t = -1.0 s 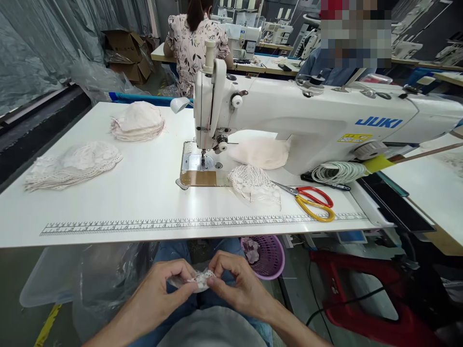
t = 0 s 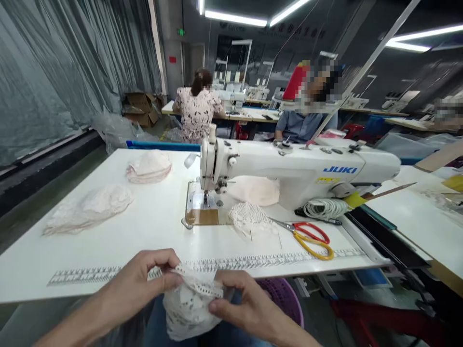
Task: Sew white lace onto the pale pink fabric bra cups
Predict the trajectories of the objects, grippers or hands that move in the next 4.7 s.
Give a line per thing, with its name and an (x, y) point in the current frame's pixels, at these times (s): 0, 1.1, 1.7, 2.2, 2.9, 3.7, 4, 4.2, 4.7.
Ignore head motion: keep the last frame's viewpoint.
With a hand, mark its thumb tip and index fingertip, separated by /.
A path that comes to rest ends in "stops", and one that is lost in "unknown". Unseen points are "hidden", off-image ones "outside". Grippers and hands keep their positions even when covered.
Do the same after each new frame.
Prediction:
white lace bra cup piece: (191, 304) (204, 224) (203, 223) (204, 229) (207, 228) (204, 210) (206, 208) (203, 203) (203, 202)
left hand: (186, 270)/(180, 282) (199, 205)/(202, 208) (198, 205)/(197, 211) (192, 214)/(195, 213) (192, 220)/(200, 218) (194, 193)/(197, 197) (202, 200)/(203, 208) (211, 218)/(209, 218) (206, 210)/(210, 217)
right hand: (210, 302)/(219, 303) (217, 207)/(216, 207) (216, 208)/(213, 209) (215, 209)/(213, 209) (214, 207)/(212, 207) (213, 207)/(218, 211) (207, 228)/(214, 214) (207, 233)/(214, 217) (209, 224)/(216, 218)

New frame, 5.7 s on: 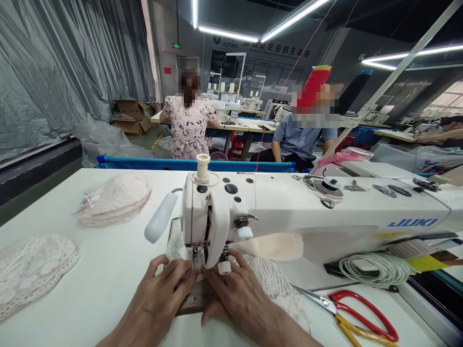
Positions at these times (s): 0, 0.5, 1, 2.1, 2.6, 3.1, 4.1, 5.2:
white lace bra cup piece: (182, 254) (182, 251) (183, 251) (129, 330) outside outside outside outside
left hand: (188, 281)/(202, 272) (186, 280)/(197, 270) (183, 276)/(193, 270) outside unknown
right hand: (193, 323)/(204, 275) (188, 326)/(198, 278) (193, 309)/(200, 274) (187, 321)/(175, 306) outside outside outside (197, 314)/(196, 323)

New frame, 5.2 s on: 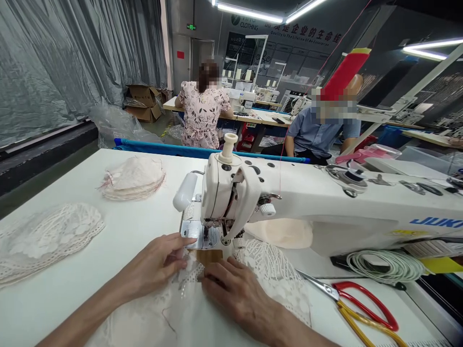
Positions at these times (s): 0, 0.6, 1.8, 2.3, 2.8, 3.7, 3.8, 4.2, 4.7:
white lace bra cup piece: (165, 307) (169, 302) (187, 248) (188, 247) (188, 252) (191, 251) (192, 249) (193, 242) (181, 224)
right hand: (210, 280)/(208, 288) (210, 278)/(206, 284) (196, 283)/(201, 261) (198, 286)/(200, 259) (198, 285)/(199, 258) (199, 290)/(203, 258) (201, 288)/(205, 257) (199, 287)/(205, 254) (202, 289)/(206, 258)

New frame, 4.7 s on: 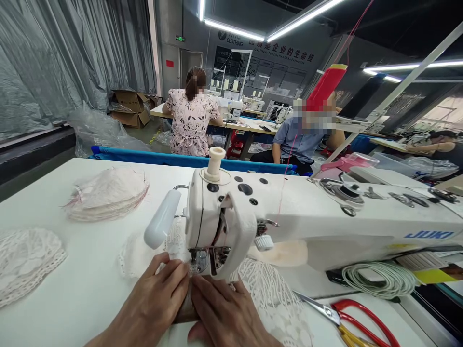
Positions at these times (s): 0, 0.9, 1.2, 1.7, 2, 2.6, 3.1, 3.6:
white lace bra cup piece: (163, 249) (153, 241) (148, 260) outside hidden hidden hidden hidden
left hand: (181, 277)/(195, 281) (179, 269)/(192, 267) (132, 281)/(147, 270) outside unknown
right hand: (186, 338)/(192, 289) (188, 323)/(192, 284) (188, 339)/(190, 301) outside unknown

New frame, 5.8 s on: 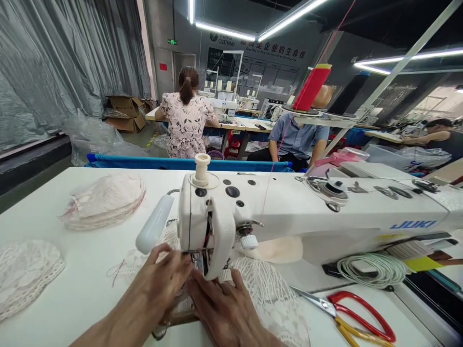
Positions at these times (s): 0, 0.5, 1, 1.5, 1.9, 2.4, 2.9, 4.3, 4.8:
white lace bra cup piece: (153, 253) (152, 258) (152, 257) (156, 258) (157, 258) (152, 262) (145, 267) (155, 259) (154, 259)
white lace bra cup piece: (273, 297) (273, 297) (273, 297) (256, 301) (248, 285) (237, 304) (247, 333) (256, 268) (256, 268)
right hand: (201, 295)/(192, 281) (203, 297)/(194, 287) (206, 295)/(195, 288) (239, 277)/(239, 282) (213, 315)/(226, 307) (228, 277)/(234, 280) (218, 325)/(220, 324) (216, 271)/(215, 283) (217, 275)/(210, 278)

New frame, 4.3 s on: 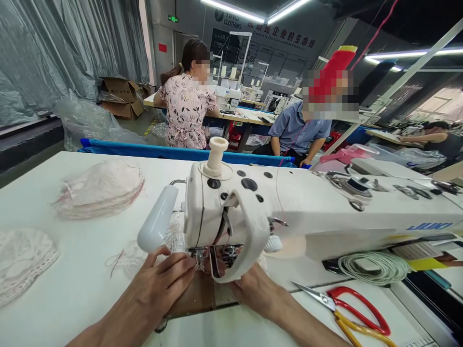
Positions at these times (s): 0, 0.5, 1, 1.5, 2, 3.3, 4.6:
left hand: (188, 278)/(198, 271) (182, 279)/(199, 273) (189, 276)/(197, 272) (197, 281)/(198, 268) (194, 282)/(197, 269) (195, 281)/(201, 269) (197, 284)/(199, 269)
right hand: (218, 266)/(217, 278) (218, 269)/(211, 272) (214, 271)/(215, 275) (208, 278)/(209, 274) (209, 278)/(213, 274) (211, 279)/(214, 277) (203, 303)/(194, 277)

